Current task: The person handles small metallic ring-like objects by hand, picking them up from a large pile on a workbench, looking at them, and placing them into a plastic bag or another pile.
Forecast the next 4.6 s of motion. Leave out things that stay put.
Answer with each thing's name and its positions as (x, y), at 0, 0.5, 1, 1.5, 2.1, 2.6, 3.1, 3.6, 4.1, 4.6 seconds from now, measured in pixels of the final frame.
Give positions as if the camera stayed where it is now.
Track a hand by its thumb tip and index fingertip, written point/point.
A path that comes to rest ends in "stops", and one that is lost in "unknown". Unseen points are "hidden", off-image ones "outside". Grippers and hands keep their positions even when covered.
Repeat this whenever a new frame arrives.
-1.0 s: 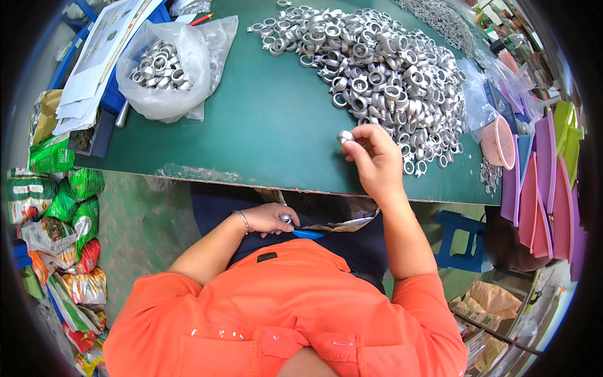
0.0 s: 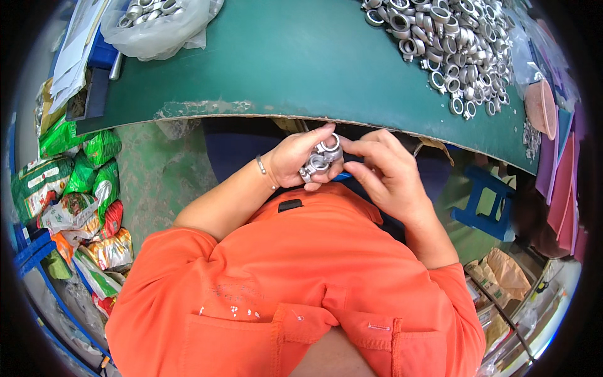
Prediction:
handful of silver metal rings: (318, 160) (322, 171) (320, 174) (307, 162) (309, 173) (306, 173) (309, 161) (325, 151) (326, 152) (330, 149)
silver metal ring: (330, 143) (354, 159) (338, 156) (362, 153) (347, 161) (328, 154) (357, 156) (333, 160) (353, 161) (352, 162)
left hand: (326, 118)/(350, 151) (333, 131)/(357, 162) (327, 126)/(348, 165) (313, 142)/(335, 144) (323, 150)/(348, 151) (320, 128)/(347, 151) (309, 138)/(323, 141) (328, 150)/(343, 142) (321, 136)/(329, 134) (320, 139)/(329, 138)
right hand: (353, 165)/(349, 145) (359, 161)/(354, 145) (345, 160)/(344, 146) (372, 146)/(367, 137) (348, 160)/(354, 148) (343, 163)/(345, 146) (357, 148)/(351, 141) (329, 173)/(342, 150) (343, 172)/(353, 146) (343, 174)/(350, 143)

